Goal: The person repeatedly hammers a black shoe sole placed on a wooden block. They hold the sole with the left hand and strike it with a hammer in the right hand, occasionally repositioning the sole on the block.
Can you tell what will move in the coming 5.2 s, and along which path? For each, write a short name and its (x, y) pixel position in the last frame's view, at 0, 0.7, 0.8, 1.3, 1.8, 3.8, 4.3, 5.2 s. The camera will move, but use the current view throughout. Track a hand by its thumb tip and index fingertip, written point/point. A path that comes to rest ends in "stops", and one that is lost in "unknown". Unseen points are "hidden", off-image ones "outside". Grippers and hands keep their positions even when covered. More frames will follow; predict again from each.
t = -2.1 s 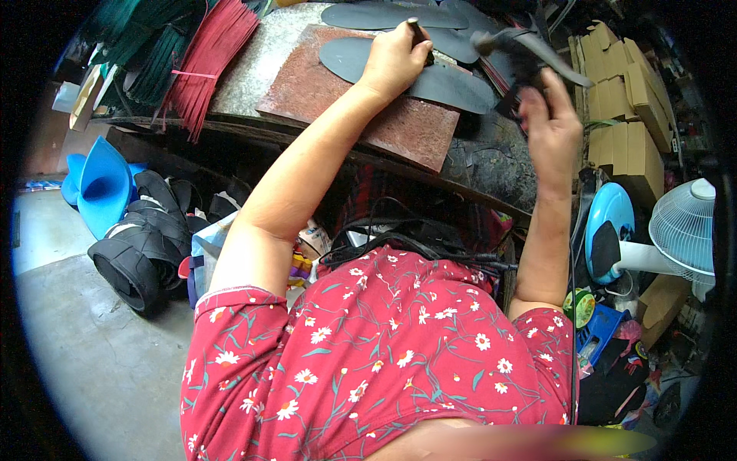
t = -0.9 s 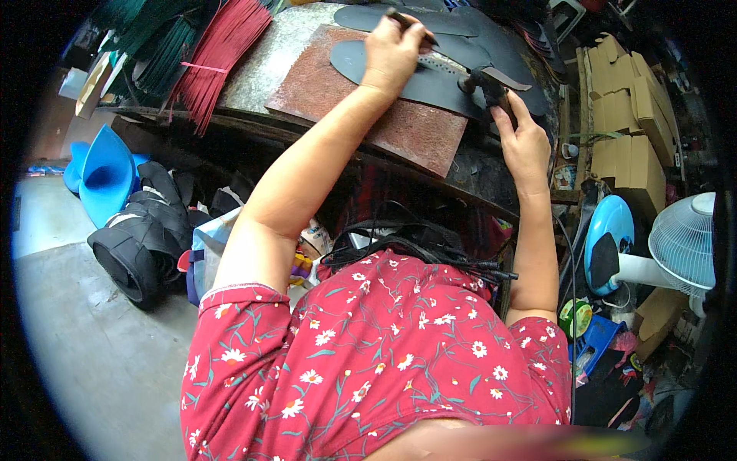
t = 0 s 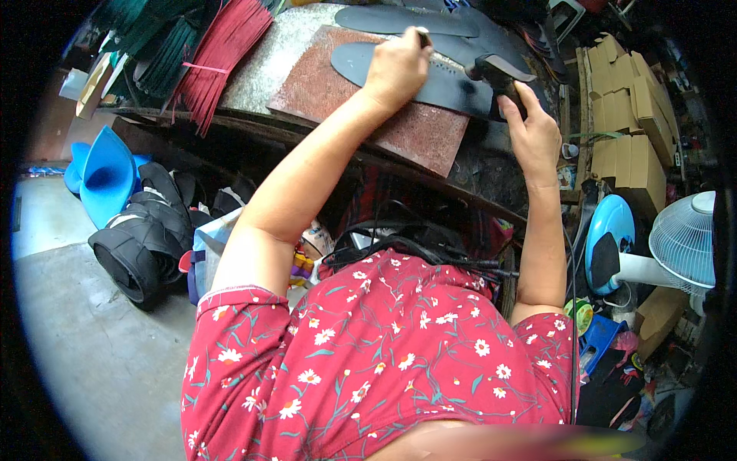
claw hammer: (504, 86) (507, 79) (500, 95) (602, 91) (502, 97) (501, 94) stops
metal hole punch: (424, 39) (440, 46) (416, 43) (423, 46) (429, 47) (418, 43) (421, 43) (401, 29)
left hand: (430, 49)/(423, 39) (441, 54)/(433, 45) (427, 41)/(421, 39) (432, 47)/(424, 42) (439, 49)/(431, 44) (423, 43)/(419, 42) (430, 44)/(424, 40) (412, 29)/(413, 30)
right hand: (498, 94)/(508, 80) (501, 90)/(509, 76) (499, 102)/(511, 87) (580, 109)/(593, 85) (505, 106)/(515, 91) (502, 101)/(514, 87) (500, 99)/(511, 85) (498, 107)/(509, 93)

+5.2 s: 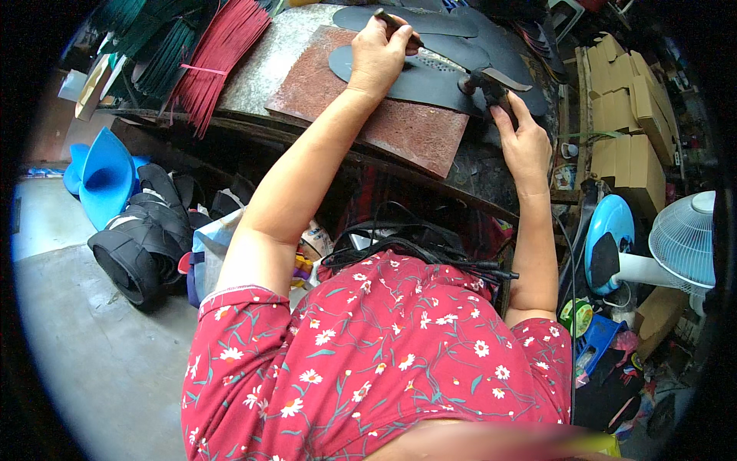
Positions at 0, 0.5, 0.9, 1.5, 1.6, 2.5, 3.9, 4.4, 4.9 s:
claw hammer: (495, 95) (563, 76) (500, 96) (495, 92) (496, 93) (560, 75) (503, 155) stops
metal hole punch: (400, 29) (423, 44) (411, 43) (424, 48) (405, 36) (450, 52) (427, 38) (411, 9) (314, 46)
black shoe sole: (415, 81) (415, 81) (415, 81) (415, 81) (415, 81) (415, 81) (417, 40) (389, 23) (391, 22)
black shoe sole: (497, 48) (497, 48) (497, 48) (497, 48) (497, 48) (497, 48) (497, 48) (497, 48) (450, 46)
left hand: (411, 30)/(411, 30) (431, 51)/(424, 43) (421, 38)/(420, 37) (430, 44)/(423, 41) (417, 36)/(417, 38) (447, 60)/(441, 49) (437, 35)/(435, 39) (417, 5)/(415, 9) (322, 41)/(323, 40)
right hand: (497, 107)/(508, 94) (535, 93)/(548, 71) (498, 107)/(510, 92) (496, 99)/(508, 86) (495, 103)/(506, 90) (536, 96)/(547, 77) (477, 72)/(473, 58) (517, 91)/(535, 82) (467, 94)/(478, 66)

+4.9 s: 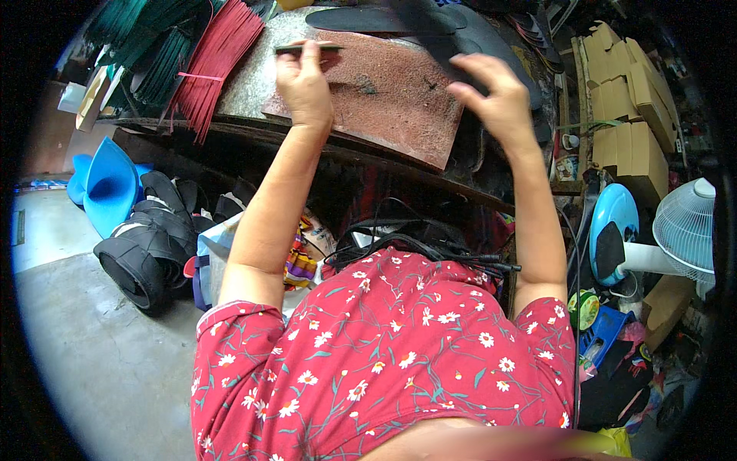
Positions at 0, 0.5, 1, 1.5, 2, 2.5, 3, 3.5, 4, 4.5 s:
claw hammer: (488, 148) (488, 148) (488, 148) (488, 148) (548, 104) (488, 96) (536, 79) (499, 98) (496, 104) (513, 98)
metal hole punch: (307, 48) (318, 61) (326, 62) (386, 44) (397, 44) (395, 46) (430, 50) (406, 46) (403, 46) (444, 56)
black shoe sole: (440, 40) (399, 77) (402, 80) (411, 87) stops
left hand: (314, 43)/(316, 42) (320, 56)/(322, 54) (331, 55)/(331, 54) (398, 45)/(392, 44) (409, 49)/(401, 42) (405, 46)/(399, 43) (428, 57)/(421, 46) (418, 49)/(411, 46) (418, 47)/(413, 45) (444, 65)/(437, 53)
right hand: (461, 88)/(470, 59) (445, 121)/(446, 93) (450, 130)/(447, 102) (501, 161)/(521, 125) (549, 133)/(557, 111) (495, 114)/(500, 87) (519, 104)/(534, 67) (510, 114)/(519, 85) (503, 121)/(511, 92) (521, 118)/(533, 84)

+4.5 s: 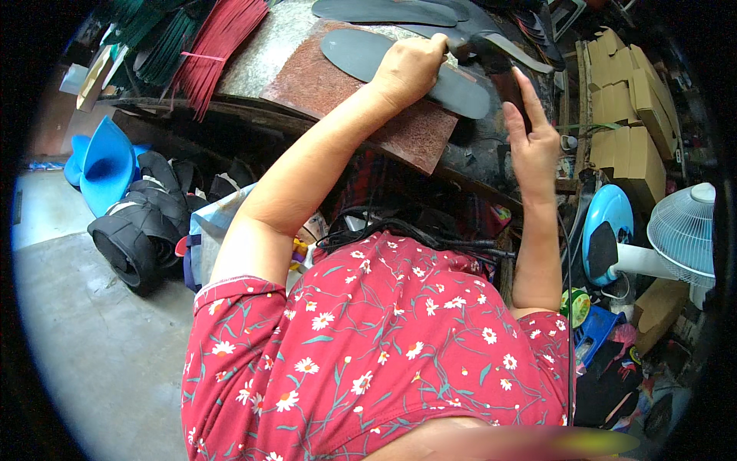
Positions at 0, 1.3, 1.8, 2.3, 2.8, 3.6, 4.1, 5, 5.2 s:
claw hammer: (504, 78) (510, 82) (492, 90) (511, 58) (536, 64) (573, 80) (518, 84) (496, 91) (497, 93)
metal hole punch: (443, 46) (453, 54) (393, 35) (429, 41) (404, 35) (425, 36) (419, 40) (398, 32) (425, 42)
left hand: (443, 55)/(437, 43) (457, 65)/(450, 55) (404, 34)/(399, 32) (424, 46)/(416, 36) (415, 40)/(407, 34) (431, 47)/(424, 40) (430, 45)/(423, 39) (412, 34)/(407, 32) (433, 47)/(429, 43)
right hand: (516, 106)/(529, 75) (526, 113)/(542, 84) (501, 116)/(509, 92) (515, 93)/(530, 62) (534, 101)/(549, 71) (548, 101)/(568, 71) (525, 111)/(537, 87) (503, 113)/(512, 90) (503, 113)/(512, 92)

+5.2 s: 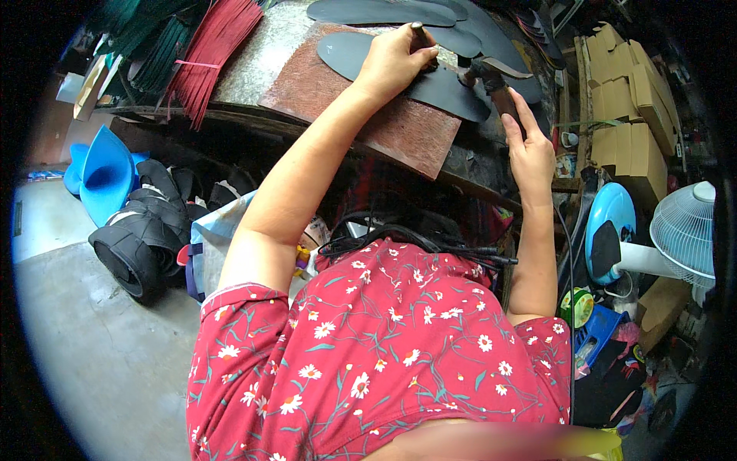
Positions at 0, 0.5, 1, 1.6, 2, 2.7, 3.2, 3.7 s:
claw hammer: (499, 95) (618, 97) (495, 96) (589, 86) (495, 91) (500, 94) (500, 96) (587, 105)
metal hole punch: (424, 44) (427, 45) (391, 24) (418, 37) (403, 37) (411, 40) (420, 41) (442, 49)
left hand: (432, 48)/(427, 44) (439, 52)/(432, 44) (406, 23)/(404, 24) (423, 46)/(416, 37) (414, 35)/(409, 35) (424, 42)/(417, 40) (428, 44)/(422, 38) (445, 56)/(437, 47)
right hand: (505, 115)/(513, 93) (596, 119)/(615, 92) (504, 119)/(512, 93) (566, 107)/(584, 75) (505, 115)/(515, 90) (509, 116)/(520, 94) (507, 114)/(516, 91) (551, 119)/(571, 89)

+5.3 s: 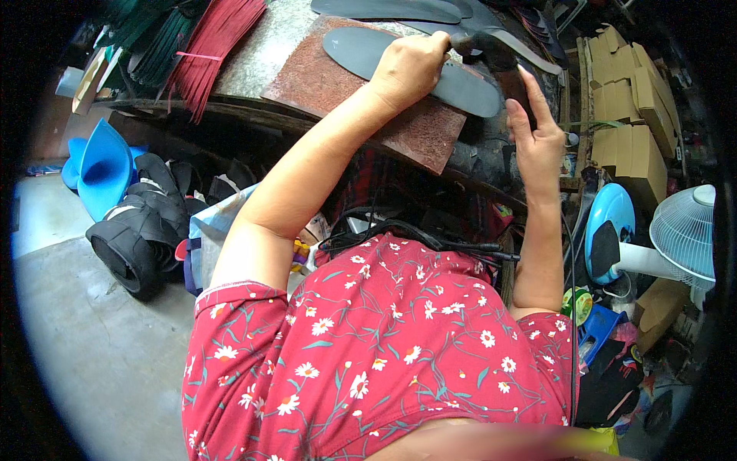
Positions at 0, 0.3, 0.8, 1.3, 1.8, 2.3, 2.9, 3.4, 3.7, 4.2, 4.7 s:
claw hammer: (507, 76) (506, 86) (503, 89) (571, 75) (504, 89) (505, 90) (583, 91) (515, 127) stops
metal hole punch: (446, 47) (420, 36) (417, 34) (412, 36) (415, 35) (423, 39) (435, 41) (418, 30) (429, 60) (428, 18) (381, 7)
black shoe sole: (413, 71) (413, 71) (413, 71) (413, 71) (413, 71) (413, 71) (413, 71) (413, 71) (409, 62) (375, 15) (357, 9)
black shoe sole: (487, 23) (487, 23) (487, 23) (487, 23) (487, 23) (487, 23) (487, 23) (487, 23) (487, 23) (500, 34) (573, 36)
left hand: (441, 50)/(436, 40) (432, 40)/(425, 38) (428, 34)/(421, 37) (425, 41)/(415, 35) (427, 37)/(422, 34) (430, 41)/(424, 35) (440, 51)/(433, 41) (430, 36)/(422, 32) (438, 66)/(437, 66) (440, 18)/(434, 19) (387, 8)/(387, 11)
right hand: (521, 101)/(534, 72) (513, 106)/(525, 81) (508, 108)/(519, 82) (560, 106)/(577, 76) (509, 107)/(518, 87) (509, 107)/(520, 81) (561, 112)/(577, 80) (520, 148)/(528, 124) (482, 108)/(480, 81) (512, 75)/(525, 60) (570, 63)/(599, 68)

